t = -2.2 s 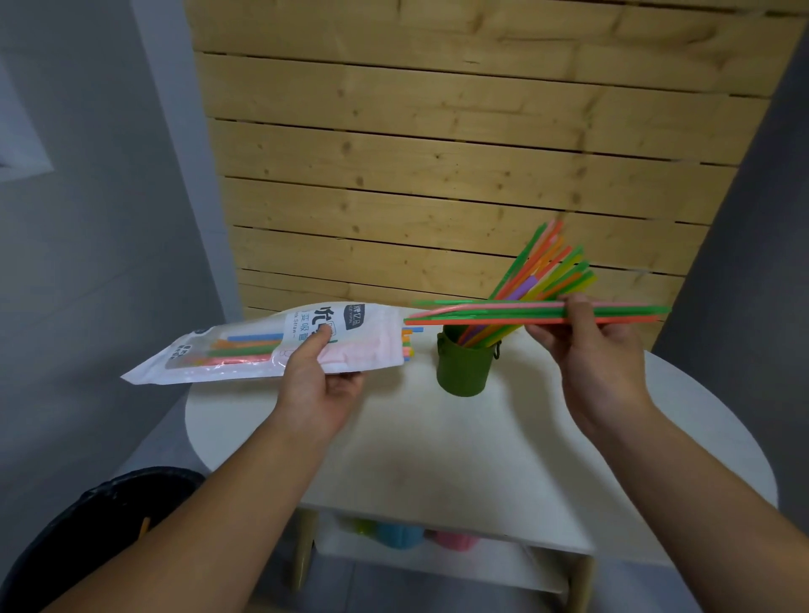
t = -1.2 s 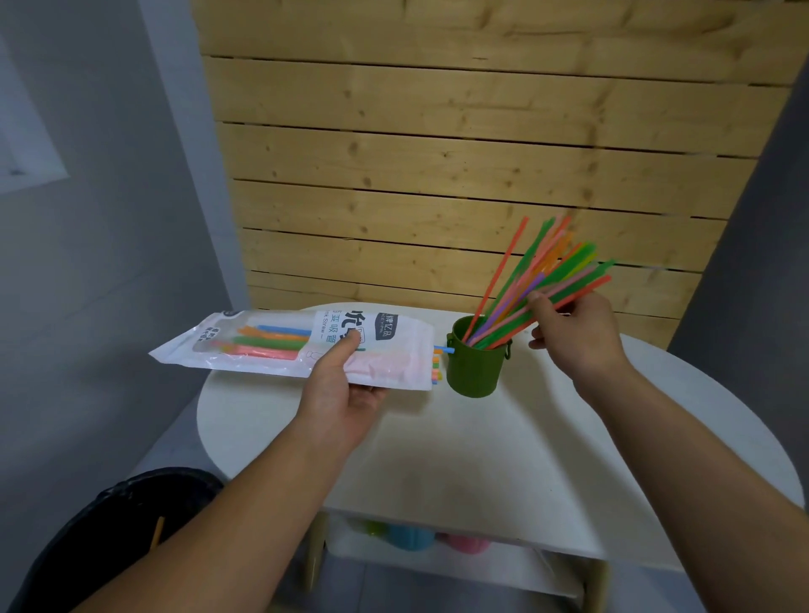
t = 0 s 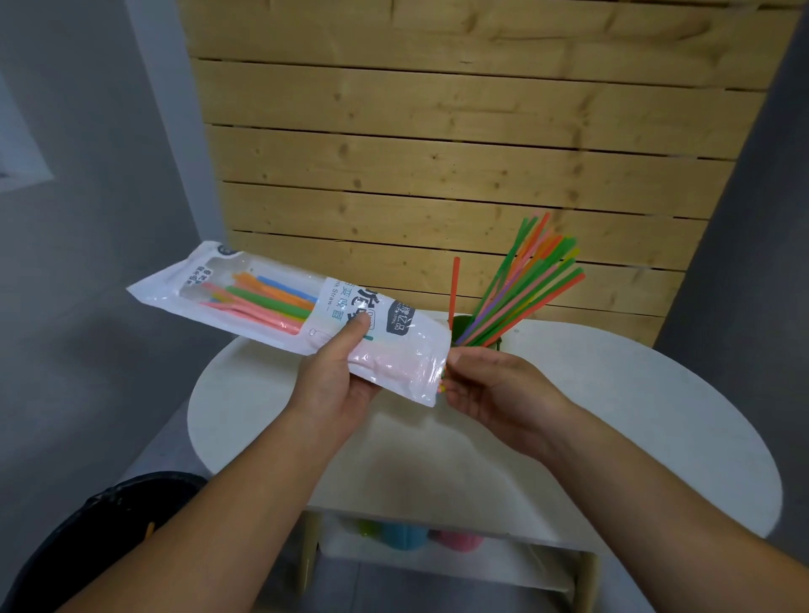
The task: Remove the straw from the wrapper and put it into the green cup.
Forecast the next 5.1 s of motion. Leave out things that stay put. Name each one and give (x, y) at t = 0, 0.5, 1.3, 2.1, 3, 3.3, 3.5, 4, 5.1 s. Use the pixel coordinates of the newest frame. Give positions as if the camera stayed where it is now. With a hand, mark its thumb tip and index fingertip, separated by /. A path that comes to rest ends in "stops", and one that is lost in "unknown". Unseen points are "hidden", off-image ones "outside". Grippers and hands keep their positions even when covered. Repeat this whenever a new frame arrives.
white plastic straw wrapper: (301, 316) (295, 320) (293, 340) (295, 345) (285, 345) (283, 347) (286, 347) (292, 343) (285, 335)
bunch of blue and orange straws: (344, 317) (363, 327) (373, 337) (442, 326) (550, 290) (549, 292) (528, 303) (518, 313) (514, 317)
left hand: (375, 316)/(373, 299) (367, 317)/(365, 301) (361, 325)/(350, 313) (359, 329)/(351, 320) (350, 330)/(343, 320) (350, 330)/(343, 321) (354, 333)/(346, 322) (357, 327)/(352, 316) (353, 323)/(348, 307)
right hand: (446, 358)/(434, 359) (451, 362)/(446, 356) (466, 335)/(463, 337) (492, 308)/(470, 320) (587, 260)/(570, 276) (584, 255)/(569, 277) (547, 274)/(541, 292) (504, 308)/(509, 313) (462, 356)/(458, 351)

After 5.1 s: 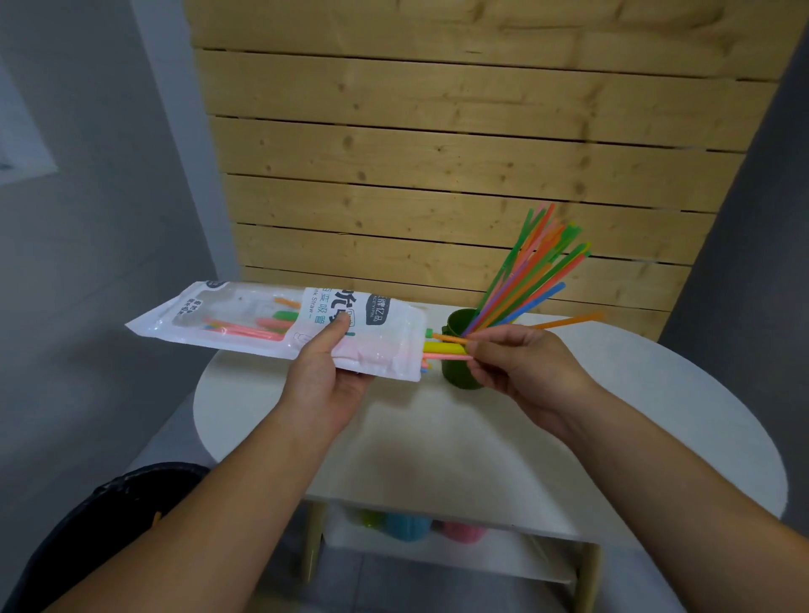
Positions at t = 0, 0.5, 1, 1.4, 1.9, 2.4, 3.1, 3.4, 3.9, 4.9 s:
white plastic straw wrapper: (291, 326) (291, 326) (291, 329) (292, 332) (292, 337) (274, 340) (284, 339) (287, 339) stops
bunch of yellow, orange, pink and green straws: (373, 337) (382, 338) (385, 337) (387, 335) (423, 331) (511, 311) (575, 302) (572, 298) (562, 299) (540, 302)
pair of thick green and pink straws: hidden hidden hidden hidden hidden hidden (355, 328) (358, 330) (359, 332) (362, 343)
left hand: (359, 315)/(353, 299) (361, 315)/(350, 301) (357, 317)/(347, 302) (359, 317)/(350, 307) (356, 321)/(352, 313) (340, 319)/(335, 313) (350, 324)/(344, 316) (353, 324)/(349, 314) (353, 324)/(348, 315) (359, 327)/(353, 317)
right hand: (467, 348)/(463, 343) (481, 348)/(469, 344) (489, 317)/(471, 333) (442, 333)/(429, 347) (479, 302)/(458, 314) (574, 280)/(556, 293) (628, 269)/(608, 287) (616, 253)/(595, 278) (589, 253)/(574, 281) (548, 269)/(543, 289)

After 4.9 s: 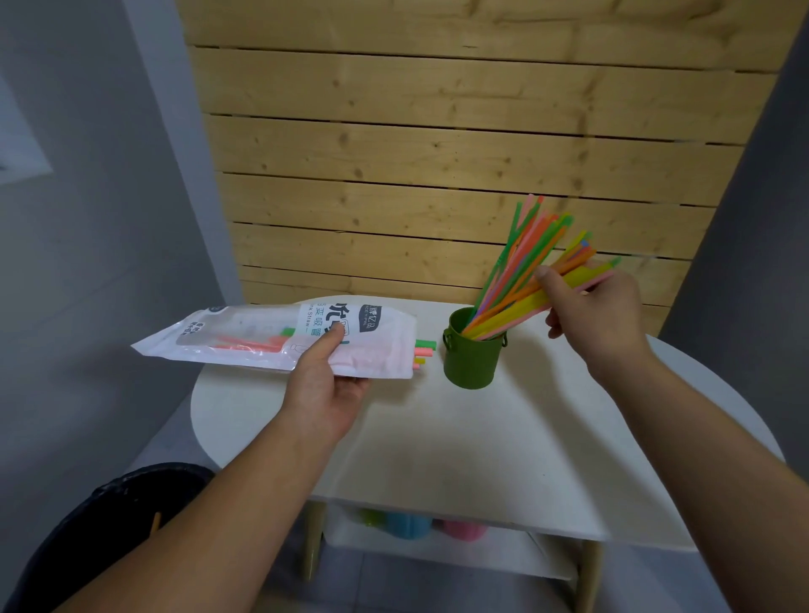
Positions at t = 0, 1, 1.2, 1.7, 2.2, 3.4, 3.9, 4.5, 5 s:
white plastic straw wrapper: (287, 337) (288, 337) (286, 335) (298, 321) (294, 333) (288, 334) (291, 333) (307, 286) (292, 329)
pair of thick green and pink straws: (359, 341) (359, 339) (357, 336) (370, 331) (418, 338) (508, 315) stops
bunch of pink, yellow and orange straws: hidden hidden hidden hidden hidden (319, 353) (319, 351) (336, 323) (366, 352)
left hand: (356, 325)/(350, 315) (355, 323)/(347, 314) (353, 320)/(348, 309) (366, 313)/(361, 296) (361, 320)/(357, 309) (356, 323)/(351, 311) (358, 320)/(353, 309) (389, 321)/(382, 300) (359, 325)/(357, 313)
right hand: (545, 265)/(540, 285) (496, 307)/(519, 295) (485, 335)/(520, 349) (440, 354)/(437, 350) (444, 337)/(439, 336) (507, 302)/(513, 312) (492, 316)/(520, 311) (457, 343)/(421, 351) (449, 357)/(440, 364)

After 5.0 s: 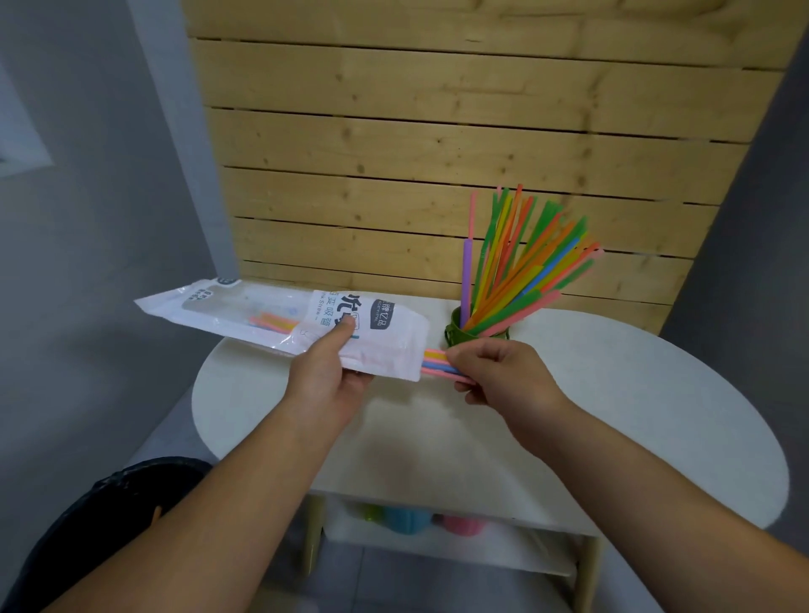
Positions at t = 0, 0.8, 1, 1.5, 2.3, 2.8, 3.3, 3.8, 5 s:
white plastic straw wrapper: (295, 324) (305, 330) (305, 331) (319, 334) (293, 335) (300, 337) (303, 337) (304, 334) (288, 291)
bunch of pink, yellow and orange straws: (369, 348) (398, 342) (404, 339) (425, 334) (553, 300) (601, 282) (543, 298) (532, 299) (530, 291)
bunch of blue and pink straws: (367, 356) (374, 360) (379, 359) (388, 367) (365, 356) (372, 361) (379, 364) (378, 364) (388, 349)
left hand: (362, 320)/(359, 308) (366, 327)/(364, 318) (367, 327)/(364, 319) (377, 328)/(375, 319) (356, 324)/(353, 315) (364, 328)/(358, 318) (366, 330)/(363, 321) (366, 328)/(364, 321) (377, 314)/(375, 287)
right hand: (452, 353)/(443, 360) (487, 338)/(483, 337) (476, 330)/(468, 330) (475, 320)/(460, 323) (624, 280)/(604, 289) (659, 250)/(637, 266) (558, 275)/(552, 285) (529, 283)/(527, 296) (457, 377)/(454, 371)

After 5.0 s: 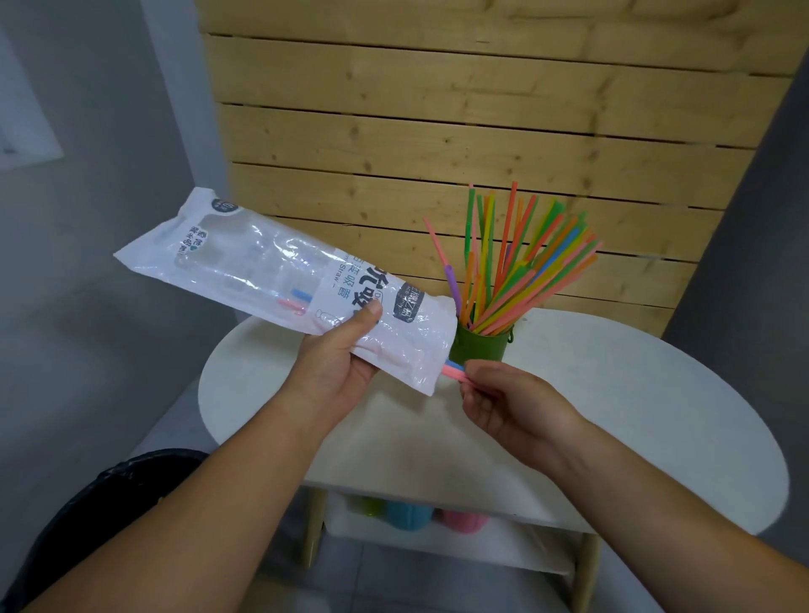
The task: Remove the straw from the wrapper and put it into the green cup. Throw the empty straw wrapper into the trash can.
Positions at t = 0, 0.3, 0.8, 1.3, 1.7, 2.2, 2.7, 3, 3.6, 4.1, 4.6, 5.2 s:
white plastic straw wrapper: (297, 286) (300, 284) (306, 293) (310, 316) (291, 326) (302, 320) (305, 321) (312, 322) (313, 320) (308, 315) (273, 380) (136, 572)
bunch of blue and pink straws: (394, 345) (399, 344) (426, 334) (460, 331) (561, 295) (581, 283) (554, 298) (533, 298) (519, 292) stops
left hand: (384, 310)/(383, 284) (388, 315)/(385, 286) (381, 312)/(378, 286) (381, 318)/(375, 298) (364, 314)/(357, 301) (377, 317)/(369, 302) (378, 321)/(372, 305) (382, 322)/(375, 305) (383, 322)/(376, 306) (379, 322)/(376, 304) (262, 365)/(294, 361) (104, 567)/(127, 583)
right hand: (462, 374)/(459, 368) (471, 369)/(469, 361) (473, 343)/(465, 343) (493, 317)/(484, 322) (589, 272)/(576, 278) (593, 259)/(587, 267) (546, 284)/(547, 291) (517, 287)/(514, 298) (489, 313)/(492, 313) (505, 345)/(512, 387) (399, 401)/(388, 417) (242, 512)/(246, 526)

